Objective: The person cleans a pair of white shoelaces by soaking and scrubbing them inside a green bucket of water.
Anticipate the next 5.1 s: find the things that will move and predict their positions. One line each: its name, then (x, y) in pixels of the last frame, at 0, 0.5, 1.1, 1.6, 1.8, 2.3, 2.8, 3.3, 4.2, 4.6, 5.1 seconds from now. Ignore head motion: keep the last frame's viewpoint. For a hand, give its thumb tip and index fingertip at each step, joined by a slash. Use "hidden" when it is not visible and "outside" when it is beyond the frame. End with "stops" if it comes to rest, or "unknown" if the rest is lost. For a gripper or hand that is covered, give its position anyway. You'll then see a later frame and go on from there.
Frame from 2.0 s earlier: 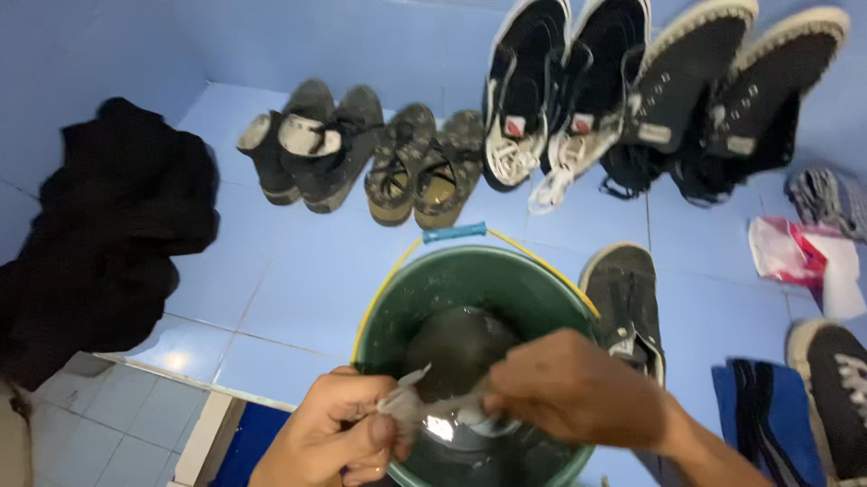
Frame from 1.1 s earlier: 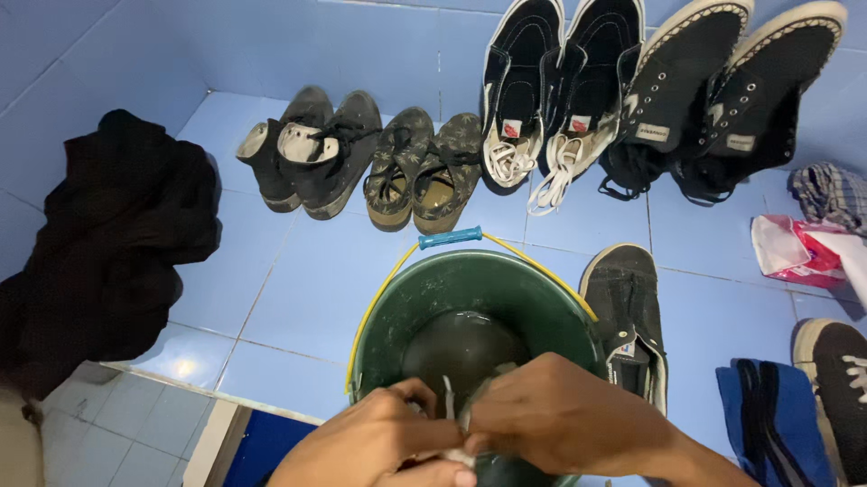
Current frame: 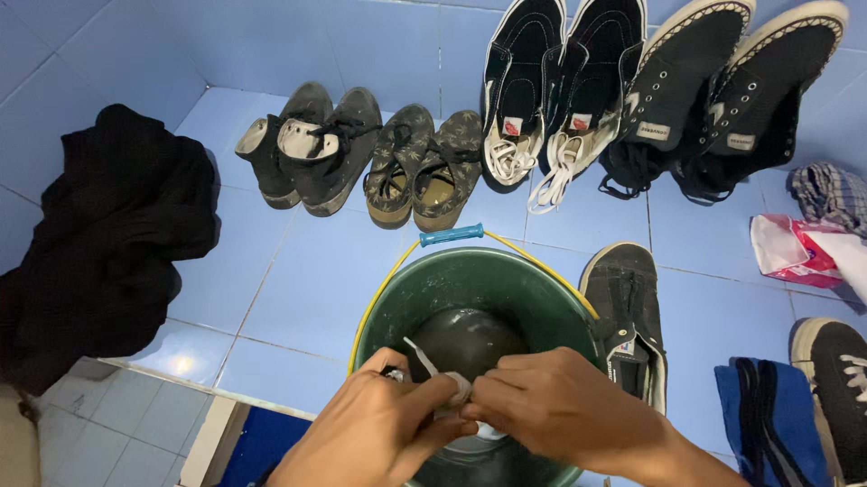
white shoelace: (454, 390) (418, 446) (460, 386) (424, 427) (456, 413) (454, 397) (427, 426) (457, 419) (446, 441) (429, 435) (459, 433)
left hand: (465, 420)/(449, 415) (415, 479)/(405, 463) (478, 434)/(464, 399) (431, 459)/(380, 457) (447, 459)/(417, 452) (469, 427)/(456, 415) (423, 442)/(408, 442) (431, 468)/(467, 445) (453, 465)/(422, 470) (436, 459)/(410, 464) (475, 482)/(441, 471)
right hand: (475, 411)/(501, 415) (498, 421)/(502, 427) (473, 411)/(507, 418) (513, 404)/(524, 405) (496, 402)/(519, 403) (490, 418)/(498, 418) (499, 424)/(497, 425) (490, 429)/(483, 426) (503, 433)/(510, 437) (540, 390)/(539, 395) (457, 467)/(488, 453)

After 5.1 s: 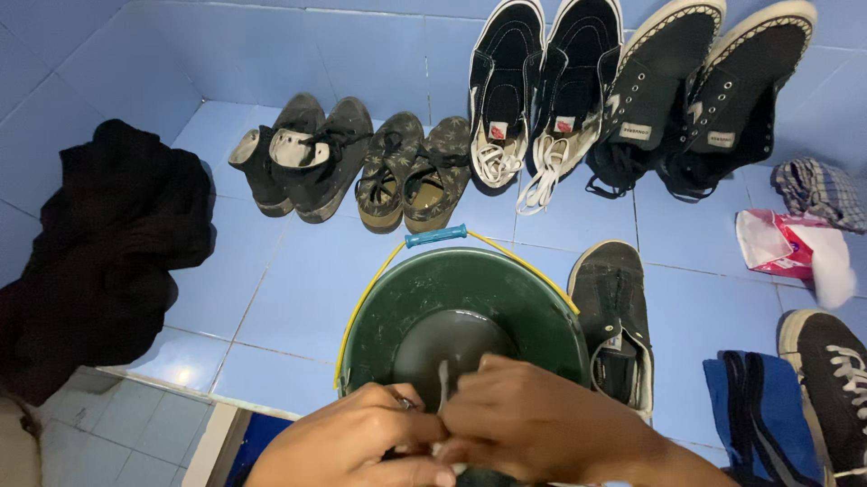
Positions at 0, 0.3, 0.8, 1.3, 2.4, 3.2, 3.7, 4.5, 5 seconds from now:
white shoelace: (443, 426) (454, 427) (453, 417) (453, 412) (449, 402) (465, 388) (458, 340) (453, 328) (456, 345)
left hand: (456, 472)/(427, 464) (456, 456)/(418, 453) (466, 442)/(426, 439) (467, 444)/(442, 439) (458, 422)/(428, 429) (464, 393)/(436, 416) (400, 343)/(422, 384) (411, 348)/(428, 357) (443, 395)/(449, 378)
right hand: (439, 458)/(472, 445) (493, 422)/(509, 426) (470, 434)/(485, 435) (452, 427)/(467, 410) (479, 405)/(478, 417) (440, 455)/(438, 352) (617, 295)/(602, 341) (560, 313)/(537, 340) (451, 397)/(457, 313)

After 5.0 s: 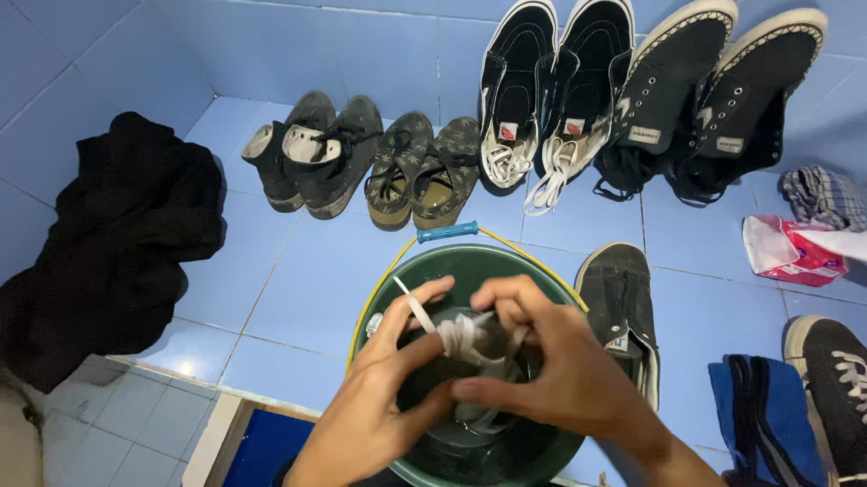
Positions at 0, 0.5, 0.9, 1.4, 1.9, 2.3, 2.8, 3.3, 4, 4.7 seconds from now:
white shoelace: (467, 338) (486, 321) (492, 310) (463, 342) (505, 327) (516, 301) (456, 354) (567, 282) (518, 277) (515, 228)
left hand: (455, 386)/(460, 370) (455, 383)/(460, 354) (464, 382)/(455, 378) (457, 380)/(478, 361) (452, 381)/(458, 363) (455, 375)/(460, 355) (450, 382)/(458, 394) (416, 365)/(421, 373) (444, 449)/(401, 385) (519, 284)/(517, 325)
right hand: (462, 389)/(469, 307) (549, 302)/(531, 323) (533, 295)/(557, 322) (466, 361)/(468, 348) (552, 273)/(557, 309) (553, 303)/(524, 265) (455, 375)/(466, 379) (617, 265)/(601, 286) (530, 269)/(510, 283) (507, 216)/(539, 262)

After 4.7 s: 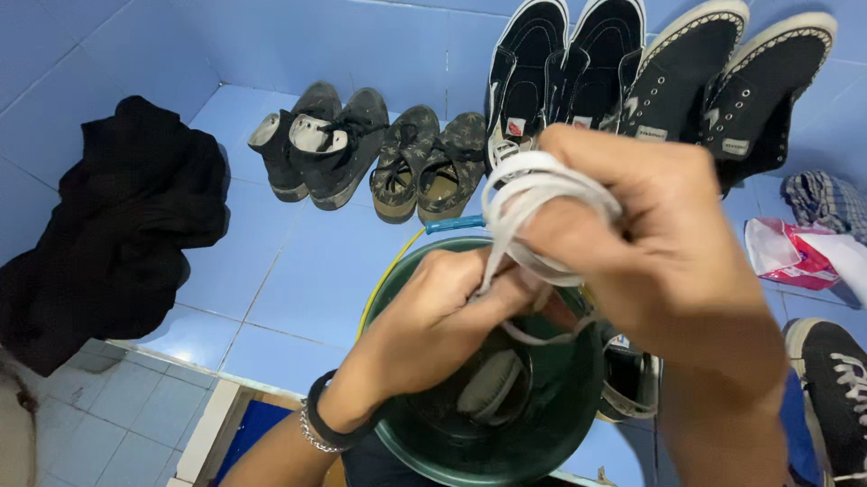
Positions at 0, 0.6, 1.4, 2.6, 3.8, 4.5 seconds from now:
white shoelace: (535, 216) (485, 252) (456, 264) (403, 257) (491, 272) (494, 306)
left hand: (536, 273)/(532, 314) (435, 218)/(475, 197) (441, 230)/(454, 277) (302, 217)/(333, 207) (344, 370)/(328, 396) (474, 294)/(457, 325)
right hand: (530, 204)/(562, 250) (507, 254)/(558, 284) (523, 262)/(520, 232) (524, 318)/(547, 331) (626, 240)/(616, 266) (543, 290)/(545, 328)

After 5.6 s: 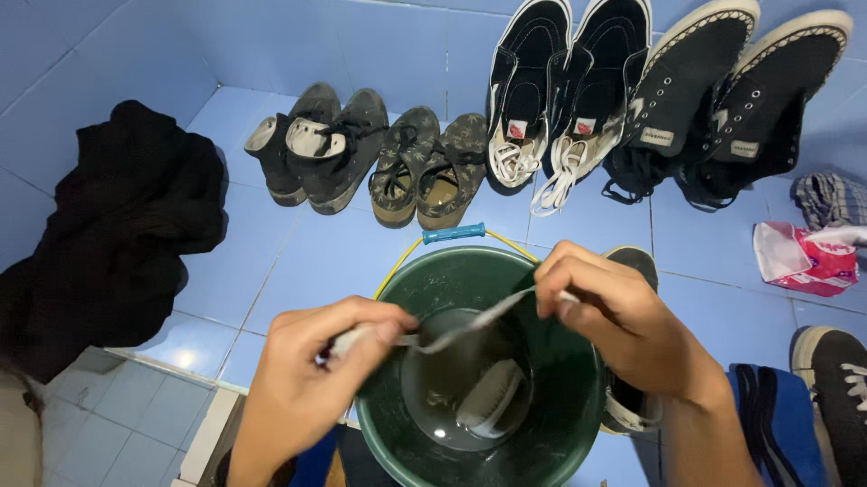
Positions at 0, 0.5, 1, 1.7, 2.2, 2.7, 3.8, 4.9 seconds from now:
white shoelace: (454, 331) (464, 315) (448, 292) (436, 313) (452, 306) (449, 316) (494, 320) (485, 317)
left hand: (395, 326)/(413, 335) (422, 312)/(446, 281) (471, 394)/(476, 322) (450, 344)/(443, 339) (347, 326)/(287, 358) (357, 373)/(356, 300) (470, 339)/(466, 355) (450, 328)/(446, 346)
right hand: (560, 290)/(547, 316) (534, 309)/(517, 288) (502, 349)/(508, 394) (463, 336)/(459, 348) (570, 309)/(587, 338) (535, 312)/(531, 329) (517, 321)/(510, 308) (530, 317)/(515, 297)

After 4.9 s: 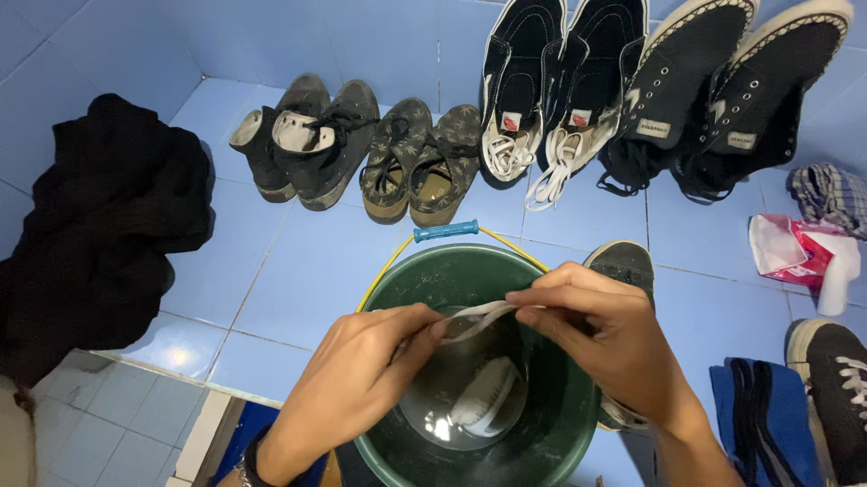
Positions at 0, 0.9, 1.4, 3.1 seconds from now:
white shoelace: (477, 318) (470, 331) (468, 330) (572, 288)
left hand: (441, 330)/(437, 348) (451, 350)/(403, 376) (476, 344)/(432, 375) (494, 315)/(435, 351)
right hand: (523, 318)/(508, 297) (518, 350)/(506, 287) (458, 366)/(432, 311) (865, 242)/outside

